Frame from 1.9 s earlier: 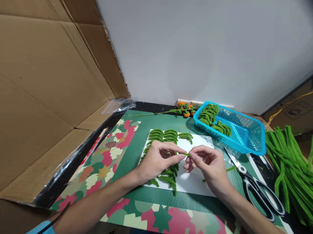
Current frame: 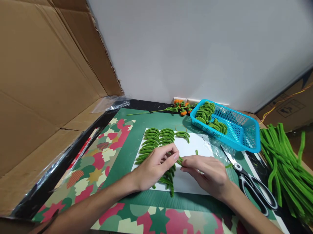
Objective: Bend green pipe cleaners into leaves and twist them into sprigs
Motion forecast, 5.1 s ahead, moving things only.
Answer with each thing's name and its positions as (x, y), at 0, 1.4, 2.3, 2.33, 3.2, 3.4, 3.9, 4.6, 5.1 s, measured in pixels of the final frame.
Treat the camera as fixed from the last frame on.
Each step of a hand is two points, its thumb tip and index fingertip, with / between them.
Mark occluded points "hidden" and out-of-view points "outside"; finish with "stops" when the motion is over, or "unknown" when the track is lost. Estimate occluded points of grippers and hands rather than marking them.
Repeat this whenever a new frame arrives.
left hand: (182, 156)/(176, 164) (181, 153)/(176, 161) (183, 153)/(177, 155) (183, 153)/(177, 155) (183, 155)/(178, 156) (184, 160)/(180, 158) (185, 160)/(183, 152) (186, 162)/(181, 162) (184, 160)/(181, 161)
right hand: (185, 168)/(180, 169) (188, 162)/(185, 160) (190, 164)/(186, 167) (190, 164)/(186, 168) (187, 169)/(182, 167) (190, 167)/(180, 169) (190, 162)/(184, 161) (190, 162)/(188, 163) (187, 161)/(186, 163)

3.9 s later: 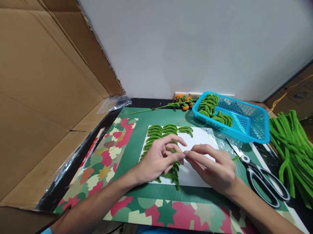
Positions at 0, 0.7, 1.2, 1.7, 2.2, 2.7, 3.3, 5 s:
left hand: (187, 154)/(186, 146) (189, 156)/(184, 157) (187, 154)/(184, 156) (187, 152)/(183, 151) (188, 158)/(181, 157) (187, 161)/(183, 159) (189, 151)/(184, 153) (186, 158)/(184, 160)
right hand: (192, 156)/(186, 155) (192, 156)/(191, 157) (189, 155)/(188, 157) (191, 154)/(191, 158) (189, 159)/(189, 164) (189, 159)/(191, 169) (190, 156)/(188, 159) (194, 162)/(189, 158)

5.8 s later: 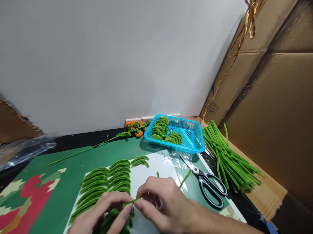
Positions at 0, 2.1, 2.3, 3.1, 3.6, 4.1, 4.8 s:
short green pipe cleaner piece: (133, 202) (131, 211) (131, 205) (133, 208) (137, 208) (137, 216) (147, 214)
right hand: (136, 206)/(137, 203) (132, 215)/(136, 221) (128, 207)/(137, 213) (141, 204)/(136, 216) (143, 204)/(139, 218) (142, 213)/(147, 230) (179, 186)/(179, 183)

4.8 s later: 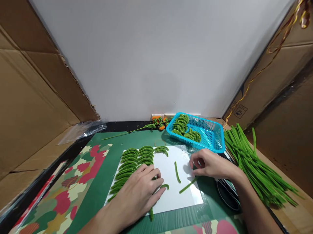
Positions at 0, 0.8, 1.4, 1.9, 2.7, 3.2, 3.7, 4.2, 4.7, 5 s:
long green pipe cleaner: hidden hidden hidden (219, 212) (220, 203) (242, 224) (242, 226) (232, 215) (230, 221) outside
left hand: (163, 187)/(162, 190) (65, 62)/(70, 66) outside/(188, 224) (180, 226)/(193, 205) (187, 226)/(195, 224) outside outside outside outside outside
right hand: (193, 174)/(193, 171) (239, 157)/(239, 158) (242, 168)/(240, 153) (248, 229)/(238, 216) (249, 228)/(241, 222) outside/(253, 223) outside/(253, 227) (229, 227)/outside (224, 233)/outside outside

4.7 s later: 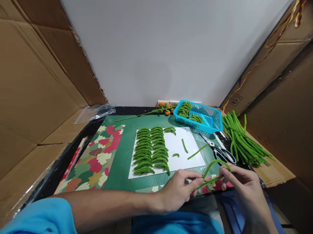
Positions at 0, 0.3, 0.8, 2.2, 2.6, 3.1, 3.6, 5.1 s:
long green pipe cleaner: (226, 164) (233, 173) (237, 178) (221, 165) (220, 167) (220, 166) (217, 170) (221, 173)
left hand: (207, 179)/(204, 190) (206, 178)/(204, 186) (205, 177)/(200, 174) (206, 175)/(200, 190) (206, 177)/(200, 189) (205, 177)/(201, 188) (207, 183)/(203, 196) (209, 183)/(203, 196)
right hand: (222, 172)/(223, 181) (236, 171)/(223, 174) (243, 178)/(226, 176) (238, 158)/(230, 160) (236, 157)/(229, 158) (235, 156)/(229, 156) (235, 157)/(229, 159) (238, 159)/(236, 161)

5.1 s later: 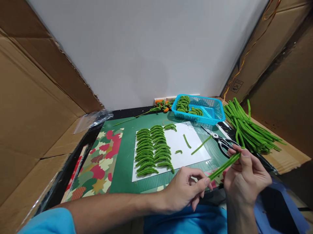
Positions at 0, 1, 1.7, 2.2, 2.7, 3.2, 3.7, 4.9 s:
long green pipe cleaner: (225, 166) (220, 163) (219, 159) (218, 156) (217, 164) (217, 162) (220, 157) (229, 164)
left hand: (213, 179)/(209, 191) (211, 176)/(205, 198) (209, 173)/(207, 185) (212, 176)/(208, 191) (214, 180)/(208, 197) (211, 178)/(206, 194) (210, 176)/(208, 193) (214, 181)/(210, 197)
right hand: (244, 149)/(242, 151) (232, 146)/(234, 148) (223, 147)/(225, 143) (211, 154)/(214, 148) (225, 148)/(218, 149) (227, 149)/(219, 148) (209, 156)/(207, 154) (252, 152)/(246, 146)

